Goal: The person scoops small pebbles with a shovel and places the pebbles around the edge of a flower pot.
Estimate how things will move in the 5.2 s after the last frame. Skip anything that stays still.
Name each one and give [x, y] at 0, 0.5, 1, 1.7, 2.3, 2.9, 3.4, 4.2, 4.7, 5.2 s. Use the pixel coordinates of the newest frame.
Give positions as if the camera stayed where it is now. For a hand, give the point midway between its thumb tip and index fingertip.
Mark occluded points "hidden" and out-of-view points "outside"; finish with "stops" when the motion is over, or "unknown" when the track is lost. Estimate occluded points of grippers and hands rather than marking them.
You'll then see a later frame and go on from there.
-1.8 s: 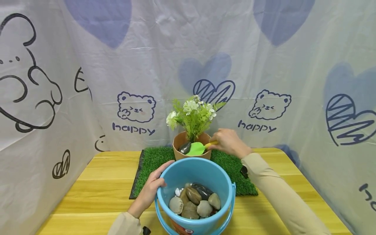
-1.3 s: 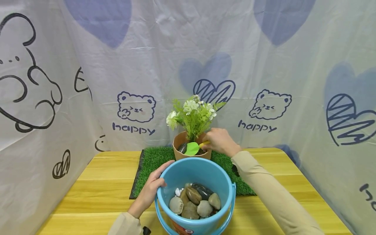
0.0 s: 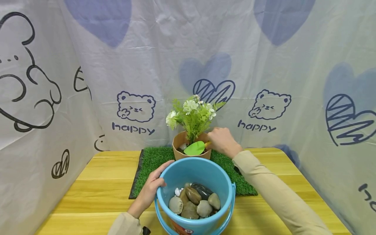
green toy shovel with yellow handle: [199, 148] [199, 148] [199, 148] [197, 148] [199, 148] [201, 149] [201, 153] [200, 163] [199, 170] [198, 175]
right hand: [205, 144] [206, 145] [205, 145] [205, 146] [206, 149] [210, 151] [211, 154] [210, 161] [211, 167] [210, 171]

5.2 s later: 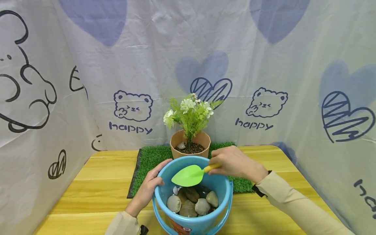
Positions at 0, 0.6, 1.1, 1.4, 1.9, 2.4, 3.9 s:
green toy shovel with yellow handle: [196, 174] [197, 180] [198, 187] [195, 194] [188, 194] [189, 194] [199, 176]
round light gray pebble: [174, 203] [174, 203] [174, 203] [174, 203] [174, 203] [172, 203] [177, 178]
right hand: [208, 170] [210, 175] [210, 180] [206, 184] [199, 186] [199, 187] [206, 172]

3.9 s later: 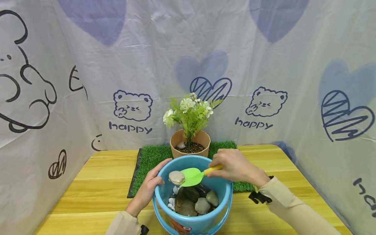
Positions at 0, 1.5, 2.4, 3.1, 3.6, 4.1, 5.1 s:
green toy shovel with yellow handle: [199, 175] [202, 150] [201, 146] [199, 146] [199, 146] [201, 145] [200, 142]
round light gray pebble: [177, 178] [183, 149] [184, 148] hidden hidden hidden hidden
right hand: [206, 171] [208, 149] [206, 143] [204, 143] [204, 143] [205, 141] [210, 141]

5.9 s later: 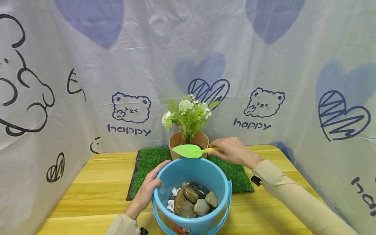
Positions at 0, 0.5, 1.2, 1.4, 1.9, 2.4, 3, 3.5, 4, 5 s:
green toy shovel with yellow handle: [196, 151] [196, 158] [202, 171] [204, 178] [209, 187] [208, 186] [199, 189] [190, 193] [186, 193] [190, 177]
oval brown pebble: [190, 195] [190, 195] [190, 195] [190, 195] [190, 195] [187, 192] [177, 202] [171, 203] [170, 202] [169, 184]
right hand: [207, 151] [206, 157] [212, 165] [217, 168] [218, 173] [216, 171] [209, 175] [200, 178] [196, 181] [198, 170]

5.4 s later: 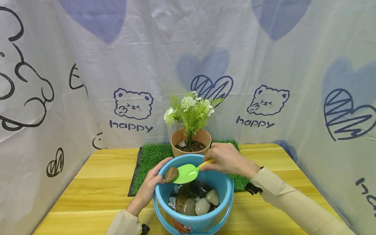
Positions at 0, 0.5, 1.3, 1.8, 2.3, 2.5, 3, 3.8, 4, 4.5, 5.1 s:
green toy shovel with yellow handle: [193, 171] [197, 169] [205, 166] [208, 158] [209, 146] [210, 144] [204, 142] [199, 145] stops
oval brown pebble: [171, 175] [175, 172] [184, 167] [187, 158] [190, 144] [191, 141] [187, 143] [182, 147] stops
right hand: [201, 165] [205, 163] [213, 162] [216, 155] [216, 146] [216, 145] [211, 143] [204, 143] [204, 142] [207, 142] [207, 142]

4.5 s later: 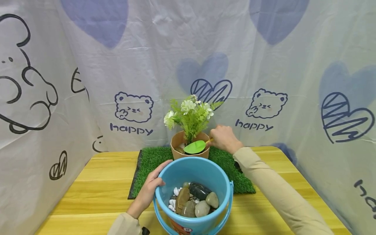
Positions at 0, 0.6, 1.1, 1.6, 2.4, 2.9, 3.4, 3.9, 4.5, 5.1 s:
green toy shovel with yellow handle: [199, 146] [199, 145] [199, 146] [201, 143] [191, 142] [189, 143] [200, 140] [199, 146] [200, 143] [200, 143]
right hand: [207, 144] [207, 144] [207, 145] [209, 142] [197, 140] [196, 140] [206, 138] [206, 138] [211, 139] [210, 141]

